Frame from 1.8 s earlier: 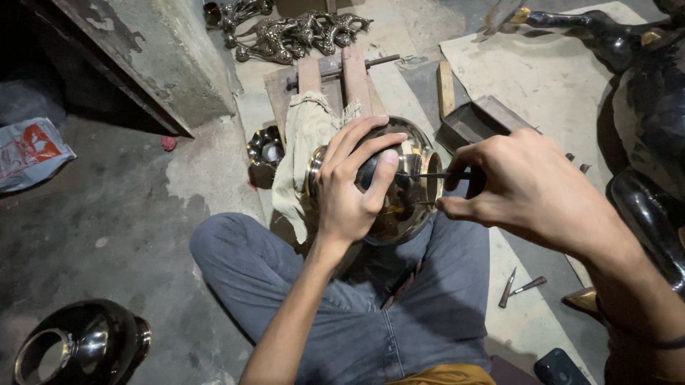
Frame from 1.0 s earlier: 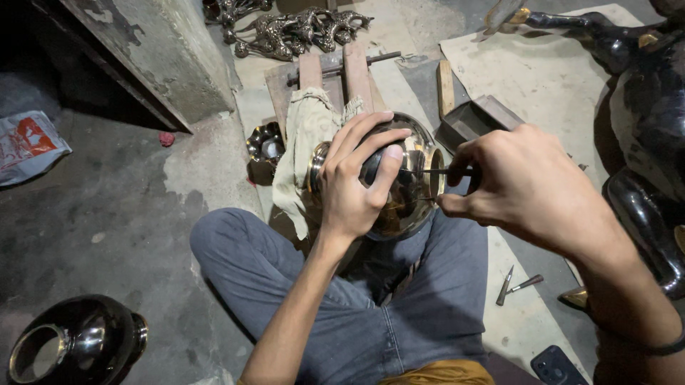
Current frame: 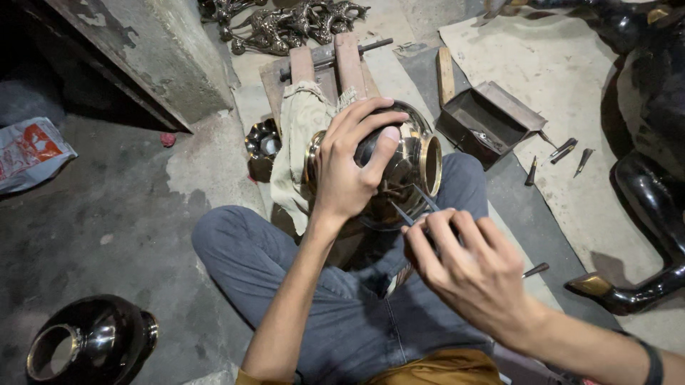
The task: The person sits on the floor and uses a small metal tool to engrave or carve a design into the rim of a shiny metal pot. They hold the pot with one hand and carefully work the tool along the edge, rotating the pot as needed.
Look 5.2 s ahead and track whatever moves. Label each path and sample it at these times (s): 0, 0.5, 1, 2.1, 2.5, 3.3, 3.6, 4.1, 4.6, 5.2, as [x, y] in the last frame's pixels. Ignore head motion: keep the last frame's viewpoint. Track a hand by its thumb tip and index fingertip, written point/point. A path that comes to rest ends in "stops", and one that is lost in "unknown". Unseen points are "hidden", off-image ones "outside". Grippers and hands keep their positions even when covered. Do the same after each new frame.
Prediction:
metal divider compass: [421, 217] [427, 219] [437, 220] [444, 207] [459, 189] [445, 139] [443, 133] [458, 209] [461, 215] [451, 207]
left hand: [392, 134]/[398, 119] [390, 132]/[399, 117] [390, 132]/[398, 116] [389, 132]/[397, 117] [388, 130]/[398, 116] [386, 84]/[402, 100] [392, 135]/[394, 115] [406, 122]/[409, 112] stops
right hand: [423, 237]/[425, 221] [418, 225]/[427, 185] [426, 233]/[424, 188] [435, 216]/[425, 183] [440, 203]/[431, 173] [444, 125]/[452, 113] [441, 123]/[452, 110] [444, 218]/[450, 184] [444, 227]/[446, 193] [435, 226]/[441, 187]

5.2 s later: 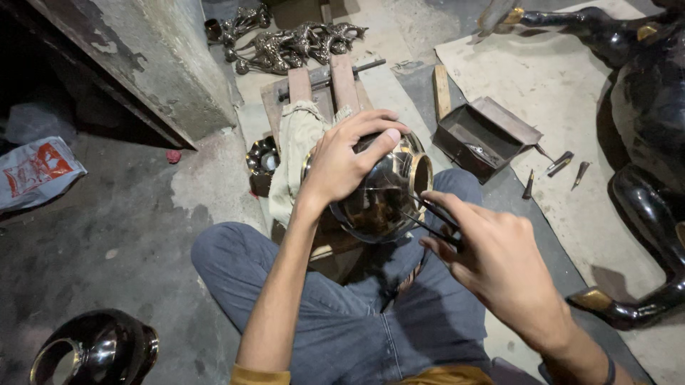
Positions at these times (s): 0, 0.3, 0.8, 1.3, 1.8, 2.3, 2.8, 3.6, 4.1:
metal divider compass: [442, 222] [431, 207] [443, 213] [452, 222] [451, 222] [428, 204] [431, 204] [397, 224] [409, 240]
right hand: [427, 241]/[432, 203] [423, 223]/[435, 196] [430, 232]/[429, 192] [433, 238]/[436, 198] [430, 237]/[434, 198] [424, 223]/[442, 203] [425, 220]/[436, 196] [406, 252]/[402, 245] [410, 260]/[407, 243]

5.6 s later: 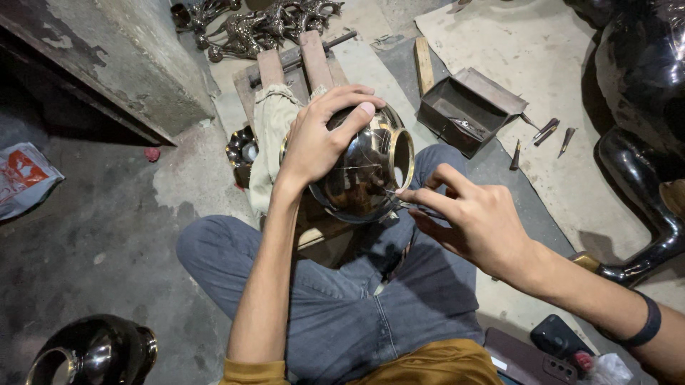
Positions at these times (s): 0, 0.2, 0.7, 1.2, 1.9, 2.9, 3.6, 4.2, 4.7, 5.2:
shiny black metal pot with brass rim: [356, 161] [356, 160] [356, 161] [360, 163] [356, 173] [353, 177] [352, 170] stops
metal divider compass: [417, 206] [421, 203] [447, 175] [408, 84] [426, 129] [424, 143] [448, 193] [445, 202] [430, 191] [418, 178]
left hand: [371, 108]/[378, 103] [370, 108]/[377, 103] [369, 111]/[378, 105] [338, 125]/[356, 106] [317, 98]/[328, 87] [361, 145]/[367, 131] [347, 128]/[365, 121] stops
right hand: [417, 222]/[402, 195] [420, 221]/[403, 194] [421, 197]/[415, 167] [398, 82]/[404, 61] [422, 116]/[436, 103] [426, 123]/[423, 113] [427, 207]/[430, 174] [423, 213]/[425, 183] [412, 209]/[420, 171] [402, 194]/[415, 170]

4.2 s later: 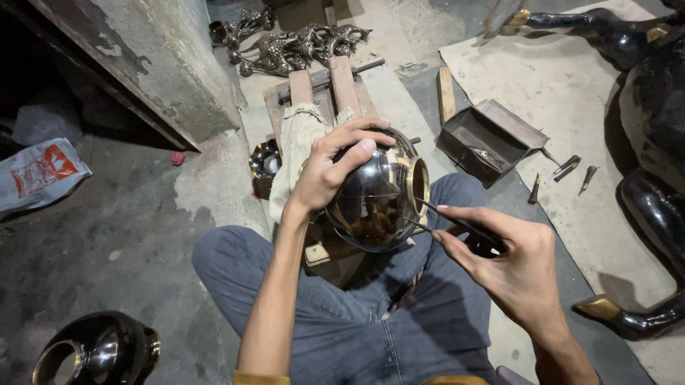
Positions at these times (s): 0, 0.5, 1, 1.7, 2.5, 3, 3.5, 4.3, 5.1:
metal divider compass: [462, 230] [448, 217] [437, 204] [437, 201] [422, 207] [400, 235] [413, 242] [427, 248] [432, 232]
right hand: [440, 239]/[444, 209] [429, 234]/[439, 197] [420, 218]/[434, 195] [420, 219]/[436, 191] [425, 224]/[431, 200] [407, 256]/[404, 250] [410, 265]/[413, 251] [412, 256]/[418, 226] [425, 246]/[415, 218]

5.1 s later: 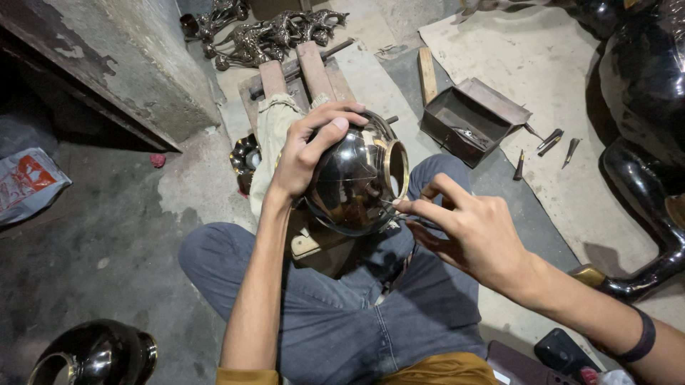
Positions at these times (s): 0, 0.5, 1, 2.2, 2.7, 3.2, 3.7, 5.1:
metal divider compass: [417, 217] [416, 215] [417, 217] [420, 180] [440, 144] [422, 115] [426, 132] [457, 176]
left hand: [341, 127]/[361, 125] [343, 126]/[362, 125] [342, 125]/[361, 125] [346, 123]/[365, 124] [339, 130]/[361, 124] [345, 109]/[365, 111] [290, 155]/[313, 127] [328, 135]/[345, 123]
right hand: [412, 231]/[400, 204] [419, 230]/[401, 203] [420, 229]/[399, 204] [405, 182]/[408, 161] [417, 148]/[417, 149] [434, 84]/[425, 92] [441, 108]/[430, 114] [447, 161]/[437, 147]

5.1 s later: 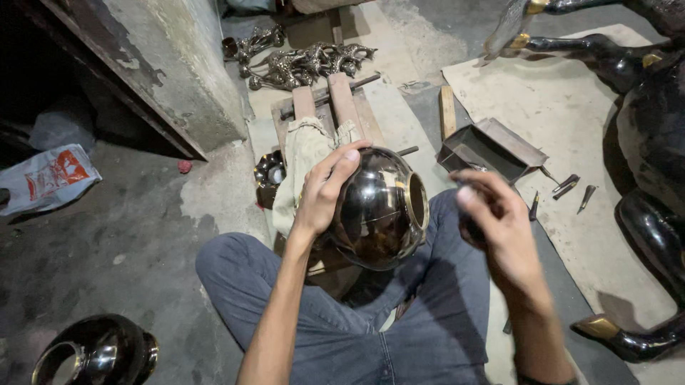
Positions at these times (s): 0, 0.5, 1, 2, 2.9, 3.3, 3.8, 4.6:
metal divider compass: [471, 209] [464, 221] [462, 219] [439, 181] [438, 168] [435, 164] [408, 157] [416, 188]
left hand: [351, 157]/[367, 147] [348, 158]/[367, 149] [348, 160]/[367, 148] [351, 156]/[368, 146] [356, 145]/[372, 138] [355, 143]/[372, 138] [358, 138]/[374, 135] [350, 140]/[368, 136]
right hand: [462, 193]/[453, 179] [433, 236]/[439, 198] [435, 235]/[439, 197] [427, 208]/[416, 171] [432, 190]/[440, 176] [432, 188]/[441, 172] [431, 169]/[434, 164] [444, 233]/[413, 188]

